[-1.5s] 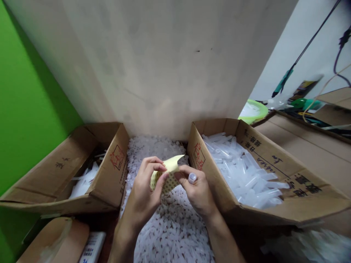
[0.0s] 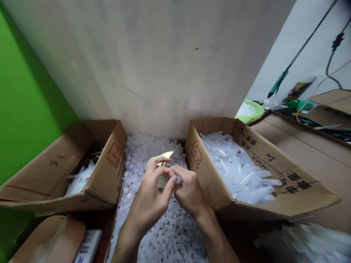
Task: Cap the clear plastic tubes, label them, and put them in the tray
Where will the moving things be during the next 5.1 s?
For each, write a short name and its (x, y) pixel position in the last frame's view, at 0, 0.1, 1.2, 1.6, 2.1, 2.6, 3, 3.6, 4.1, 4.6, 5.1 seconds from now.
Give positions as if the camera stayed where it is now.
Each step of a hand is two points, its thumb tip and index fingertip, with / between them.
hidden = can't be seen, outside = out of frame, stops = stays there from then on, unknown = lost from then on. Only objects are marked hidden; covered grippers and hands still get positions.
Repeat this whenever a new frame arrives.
yellow sticker sheet: (164, 164) (165, 162) (156, 166) (154, 173) (163, 235) stops
clear plastic tube: (179, 180) (179, 181) outside hidden hidden hidden hidden hidden hidden hidden hidden
clear plastic tube: hidden hidden hidden hidden hidden hidden (185, 172) (158, 169) (160, 169) (163, 170) (172, 170)
left hand: (174, 177)/(175, 180) (174, 177)/(175, 178) (157, 179)/(153, 165) (153, 187)/(153, 177) (171, 198)/(172, 195) (175, 191)/(175, 201) (156, 174)/(162, 167) (147, 166)/(150, 167) (150, 168)/(154, 170) (156, 169)/(158, 169) (159, 194)/(160, 193)
right hand: (171, 177)/(165, 180) (172, 178)/(164, 179) outside (141, 166)/(134, 160) (230, 197)/(223, 199) (233, 196)/(228, 194) (181, 174)/(188, 161) (161, 169)/(151, 168) (165, 169)/(156, 169) (166, 168)/(157, 169) (171, 171)/(164, 166)

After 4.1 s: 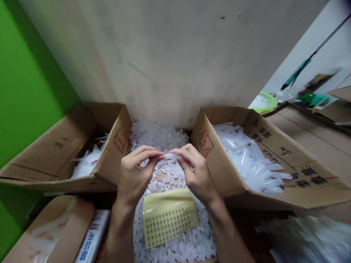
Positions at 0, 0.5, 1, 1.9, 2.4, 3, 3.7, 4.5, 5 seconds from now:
yellow sticker sheet: (169, 217) (169, 217) (169, 217) (169, 217) (169, 217) (169, 217) (169, 217) (179, 211) (162, 174)
beige plastic tray: (54, 232) (54, 232) (54, 232) (54, 232) (54, 232) (54, 232) outside (75, 232) (75, 232)
clear plastic tube: (172, 157) (173, 158) (180, 159) (178, 162) (185, 161) (181, 166) (201, 154) (204, 155) (188, 160)
small translucent cap: hidden hidden hidden (166, 162) (170, 162) (171, 165) (181, 156) (195, 166) hidden
left hand: (161, 156)/(165, 158) (166, 157)/(168, 157) (164, 181)/(166, 181) (167, 163)/(167, 165) (176, 164)/(174, 162) (173, 164)/(178, 166) outside (179, 220)/(182, 198) (167, 172)/(166, 150)
right hand: (177, 157)/(167, 156) (177, 157)/(167, 157) (180, 160)/(172, 155) (175, 158)/(174, 167) (179, 159)/(178, 163) (185, 159)/(190, 171) (194, 154)/(194, 153) (200, 145)/(197, 156) (174, 160)/(179, 167)

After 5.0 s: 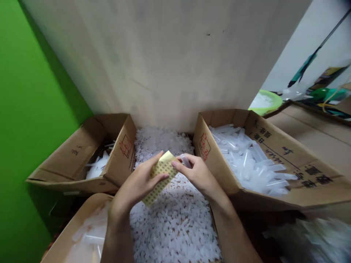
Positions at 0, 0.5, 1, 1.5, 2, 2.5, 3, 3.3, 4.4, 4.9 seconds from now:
yellow sticker sheet: (161, 175) (171, 157) (174, 157) (175, 157) (176, 158) (177, 158) (174, 151) (175, 155) (164, 156) hidden
clear plastic tube: (185, 161) (192, 157) (193, 158) (194, 159) (194, 158) (194, 159) (186, 161) (185, 164) (191, 161) (117, 205)
left hand: (167, 173)/(165, 153) (176, 160)/(178, 154) (178, 160)/(178, 161) (177, 159)/(178, 161) (175, 159)/(178, 162) (173, 158)/(177, 162) (178, 160)/(180, 165) (180, 160)/(181, 163) (166, 162)/(166, 156) unknown
right hand: (171, 162)/(177, 168) (178, 157)/(177, 160) (179, 157)/(178, 161) (181, 157)/(180, 162) (181, 157)/(181, 162) (181, 157)/(180, 162) (180, 159)/(176, 165) (179, 160)/(174, 166) (188, 159)/(178, 165) (120, 203)/(89, 213)

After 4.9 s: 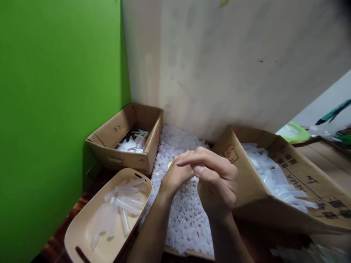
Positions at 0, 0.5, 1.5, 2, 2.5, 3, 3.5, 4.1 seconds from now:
clear plastic tube: hidden hidden (275, 159) (208, 172) (235, 159) (224, 160) stops
right hand: (195, 170)/(179, 169) (247, 160)/(233, 155) (272, 157)/(263, 146) (202, 165)/(195, 157) (230, 159)/(227, 155) (219, 158)/(219, 158) (219, 156)/(220, 159) (217, 156)/(218, 156)

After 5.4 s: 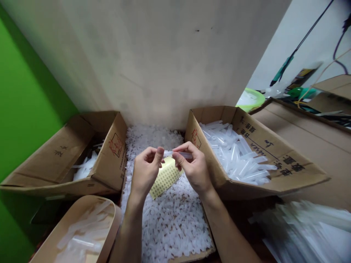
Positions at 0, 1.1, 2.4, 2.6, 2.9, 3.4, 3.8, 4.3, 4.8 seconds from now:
yellow sticker sheet: (165, 178) (165, 178) (171, 149) (171, 148) (171, 152) stops
clear plastic tube: (178, 155) (178, 157) (187, 153) (187, 154) (185, 156) (186, 158) stops
left hand: (164, 147)/(164, 155) (168, 152)/(165, 170) (167, 154)/(171, 149) (170, 155)/(172, 150) (169, 154)/(172, 155) (167, 155)/(171, 158) stops
right hand: (172, 151)/(175, 154) (173, 153)/(176, 159) (171, 152)/(174, 158) (170, 154)/(175, 162) (171, 155)/(175, 164) (171, 155)/(176, 163) (174, 158)/(177, 163) stops

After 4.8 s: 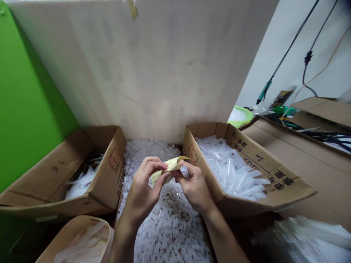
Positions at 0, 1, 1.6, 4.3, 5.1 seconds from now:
yellow sticker sheet: (169, 167) (168, 163) (164, 162) (168, 187) (168, 187)
clear plastic tube: (185, 172) (178, 176) (178, 176) hidden hidden
left hand: (166, 171)/(169, 172) (172, 170)/(173, 176) (167, 180)/(161, 158) (178, 187)/(179, 186) (163, 167)/(163, 165)
right hand: (171, 171)/(177, 178) (172, 172)/(170, 178) (173, 175)/(168, 179) (221, 165)/(227, 169) (175, 161)/(180, 164)

